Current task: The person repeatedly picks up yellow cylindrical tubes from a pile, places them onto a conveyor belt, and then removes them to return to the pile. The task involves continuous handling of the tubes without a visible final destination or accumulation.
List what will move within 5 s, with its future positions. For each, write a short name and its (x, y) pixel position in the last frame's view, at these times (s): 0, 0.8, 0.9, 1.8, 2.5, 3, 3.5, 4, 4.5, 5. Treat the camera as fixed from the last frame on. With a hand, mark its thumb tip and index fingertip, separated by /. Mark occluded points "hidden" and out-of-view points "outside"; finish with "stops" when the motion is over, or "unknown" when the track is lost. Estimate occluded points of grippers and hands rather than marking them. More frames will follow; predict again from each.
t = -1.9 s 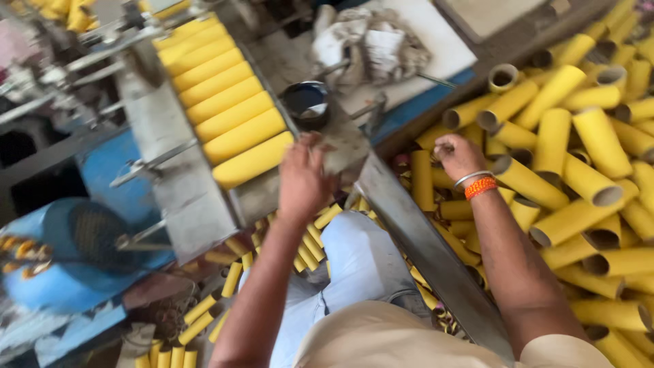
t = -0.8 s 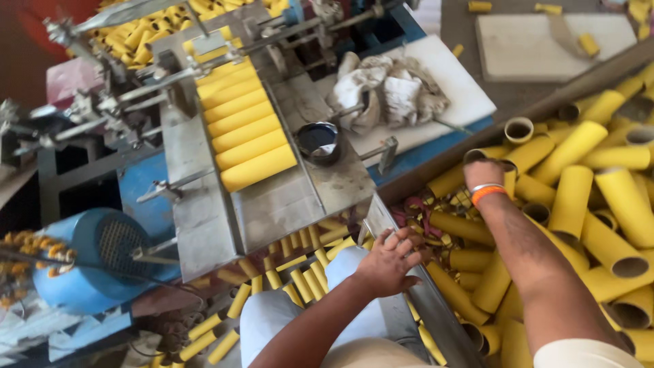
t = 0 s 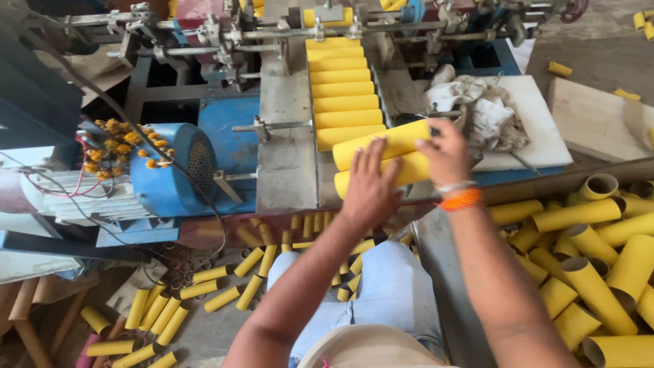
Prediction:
yellow cardboard tube: (381, 145) (351, 87) stops
yellow cardboard tube: (384, 174) (352, 105) stops
yellow cardboard tube: hidden (509, 264) (509, 264) (503, 260) (488, 156) (349, 148) (360, 123) stops
yellow cardboard tube: hidden hidden hidden hidden (490, 200) (352, 171) (360, 143) stops
yellow cardboard tube: hidden hidden hidden hidden hidden hidden hidden (450, 259) (458, 250) (512, 219)
yellow cardboard tube: hidden hidden hidden hidden hidden hidden hidden hidden (491, 269) (507, 256)
left hand: (399, 196)/(398, 159) (412, 233)/(421, 193) (462, 297)/(485, 259) (462, 306)/(480, 277) (452, 241)/(441, 191) (357, 187)/(354, 155) (413, 211)/(418, 185) (458, 301)/(481, 269) (453, 296)/(478, 269) (470, 290)/(489, 251)
right hand: (417, 143)/(424, 121) (506, 262)/(511, 253) (539, 277)/(535, 266) (499, 290)/(495, 288) (524, 168)/(528, 155) (393, 142)/(395, 138) (514, 231)/(515, 226) (466, 256)/(470, 238) (467, 250)/(462, 221) (507, 225)/(524, 197)

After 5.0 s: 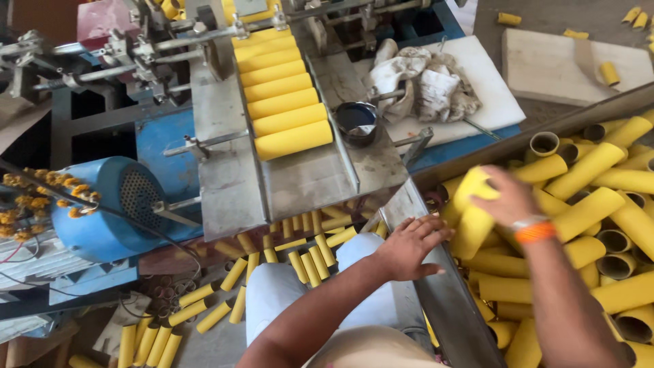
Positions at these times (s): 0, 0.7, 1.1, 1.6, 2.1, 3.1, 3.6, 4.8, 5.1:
yellow cardboard tube: (473, 189) (304, 143) (308, 142) (306, 150) (296, 110) stops
yellow cardboard tube: (472, 229) (321, 171) (313, 172) (303, 179) (286, 97) stops
yellow cardboard tube: hidden hidden hidden hidden hidden (458, 197) (402, 139) (289, 114) (289, 114)
yellow cardboard tube: hidden hidden hidden hidden hidden hidden (418, 173) (295, 132) (295, 132)
left hand: (441, 272)/(453, 229) (312, 188)/(304, 155) (317, 190)/(295, 149) (303, 162)/(299, 137) (385, 234)/(389, 209) (454, 261)/(455, 228) (405, 219)/(381, 163) (429, 252)/(444, 223) (445, 273)/(451, 241)
right hand: (469, 197)/(481, 164) (332, 147)/(341, 127) (449, 153)/(460, 141) (482, 216)/(492, 205) (521, 201)/(527, 190) (480, 190)/(471, 187) (456, 135)/(451, 110) (478, 240)/(483, 219) (498, 239)/(517, 229)

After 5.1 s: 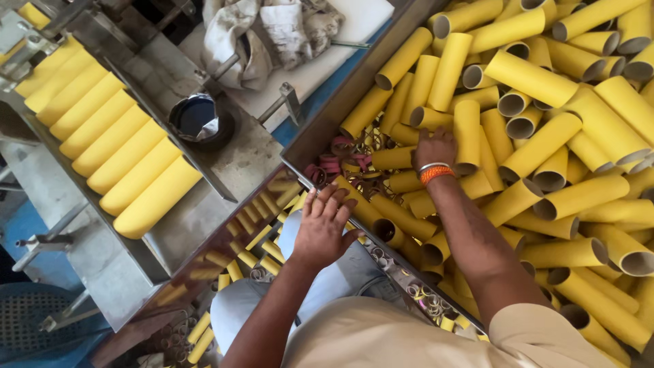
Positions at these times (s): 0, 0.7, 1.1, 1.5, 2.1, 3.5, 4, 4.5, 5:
yellow cardboard tube: hidden hidden (428, 81) (225, 121) (153, 185) (116, 164) stops
yellow cardboard tube: hidden (430, 150) (429, 131) (253, 155) (177, 200) (131, 182) stops
yellow cardboard tube: hidden hidden hidden hidden hidden (359, 204) (381, 200) (162, 212) (92, 142)
yellow cardboard tube: hidden hidden hidden hidden hidden (461, 193) (412, 171) (251, 158) (206, 188)
yellow cardboard tube: hidden hidden hidden hidden hidden (471, 212) (421, 204) (272, 197) (229, 214)
left hand: (363, 234)/(353, 201) (358, 239)/(349, 204) outside outside (194, 215)/(155, 196) (397, 225)/(398, 216) (368, 188)/(372, 188) (85, 264)/(85, 246) (107, 243)/(93, 223)
right hand: (415, 151)/(426, 133) (442, 116)/(445, 107) (434, 84)/(436, 75) (262, 100)/(249, 70) (247, 140)/(245, 128) (489, 193)/(502, 173) (443, 177)/(445, 159) (297, 150)/(295, 120) (240, 169)/(227, 147)

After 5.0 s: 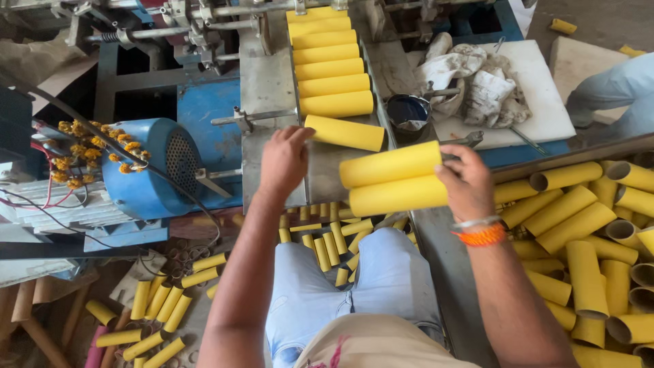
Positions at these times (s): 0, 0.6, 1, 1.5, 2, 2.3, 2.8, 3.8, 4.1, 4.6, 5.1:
yellow cardboard tube: (390, 165) (345, 153) (336, 124) stops
yellow cardboard tube: (399, 194) (353, 176) (332, 106) stops
yellow cardboard tube: hidden hidden (564, 219) (564, 219) (539, 222) (545, 183) (336, 157) (340, 131) stops
yellow cardboard tube: hidden hidden hidden hidden (515, 252) (534, 221) (346, 181) (343, 154) stops
yellow cardboard tube: hidden hidden hidden hidden hidden hidden hidden (511, 208) (511, 208) (515, 203) (548, 190)
yellow cardboard tube: hidden hidden hidden hidden hidden hidden hidden (525, 221) (537, 221) (539, 224) (546, 231)
left hand: (307, 149)/(312, 131) (348, 193)/(343, 158) (504, 262)/(514, 238) (508, 244)/(497, 225) (516, 246)/(513, 219) (496, 262)/(492, 206) (366, 197)/(356, 158) (504, 232)/(492, 225) (504, 231)/(491, 224) (506, 231)/(491, 222) (504, 262)/(501, 198)
right hand: (436, 171)/(441, 150) (506, 183)/(512, 176) (468, 274)/(472, 264) (574, 214)/(589, 198) (541, 233)/(542, 223) (591, 204)/(597, 192) (376, 152)/(378, 139) (479, 241)/(499, 231) (501, 235)/(508, 226) (477, 224)/(480, 215) (615, 217)/(610, 208)

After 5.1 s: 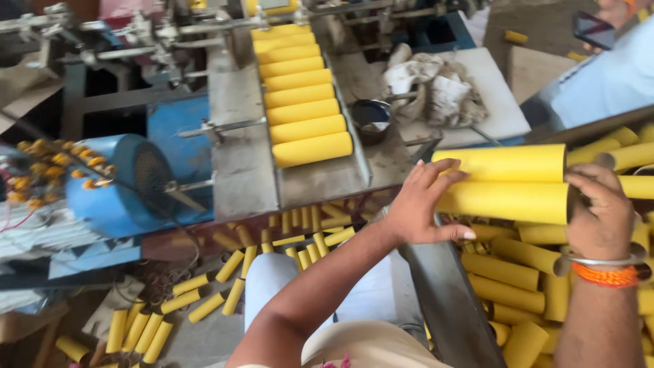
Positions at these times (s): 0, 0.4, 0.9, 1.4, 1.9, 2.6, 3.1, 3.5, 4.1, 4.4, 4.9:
yellow cardboard tube: (499, 164) (334, 157) (314, 146) (306, 129) stops
yellow cardboard tube: (501, 202) (347, 179) (322, 167) (305, 114) stops
yellow cardboard tube: hidden hidden hidden hidden hidden (474, 156) (357, 159) (312, 149) (308, 134) stops
yellow cardboard tube: hidden hidden hidden hidden hidden (472, 198) (363, 189) (322, 173) (313, 152) stops
left hand: (467, 236)/(460, 176) (372, 198)/(352, 153) (330, 185)/(320, 153) (423, 247)/(428, 220) (435, 268)/(441, 242) (397, 228)/(389, 196) (325, 214)/(320, 216) (331, 189)/(316, 154) (364, 221)/(365, 188) (438, 279)/(452, 242) (432, 272)/(444, 239)
right hand: (565, 189)/(560, 181) (384, 156)/(381, 148) (415, 157)/(412, 151) (473, 234)/(478, 219) (433, 214)/(428, 209) (536, 179)/(537, 167) (410, 160)/(409, 152) (365, 146)/(359, 138) (504, 218)/(509, 210) (462, 216)/(462, 204) (467, 216)/(471, 213)

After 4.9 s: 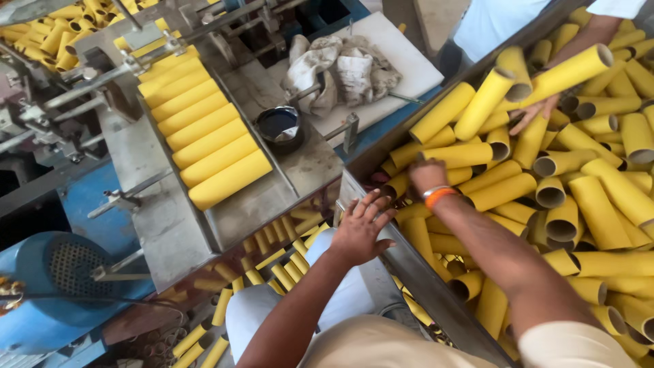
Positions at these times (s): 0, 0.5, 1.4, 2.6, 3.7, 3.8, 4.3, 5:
yellow cardboard tube: (401, 184) (356, 141) (237, 176) (215, 153) stops
yellow cardboard tube: (414, 212) (374, 172) (251, 195) (224, 173) stops
yellow cardboard tube: hidden hidden hidden (405, 158) (322, 141) (300, 146) (234, 168) (230, 178)
yellow cardboard tube: hidden hidden hidden (406, 185) (345, 170) (326, 172) (260, 187) (242, 200)
left hand: (393, 246)/(393, 211) (327, 230)/(308, 211) (280, 201)/(251, 170) (394, 259)/(396, 223) (301, 334)/(315, 317) outside (290, 243)/(262, 206) (276, 219)/(258, 192)
right hand: (416, 177)/(418, 172) (417, 131)/(413, 120) (288, 157)/(277, 149) (425, 153)/(432, 139) (374, 127)/(373, 110) (351, 129)/(350, 106) (282, 139)/(275, 122) (463, 163)/(469, 156)

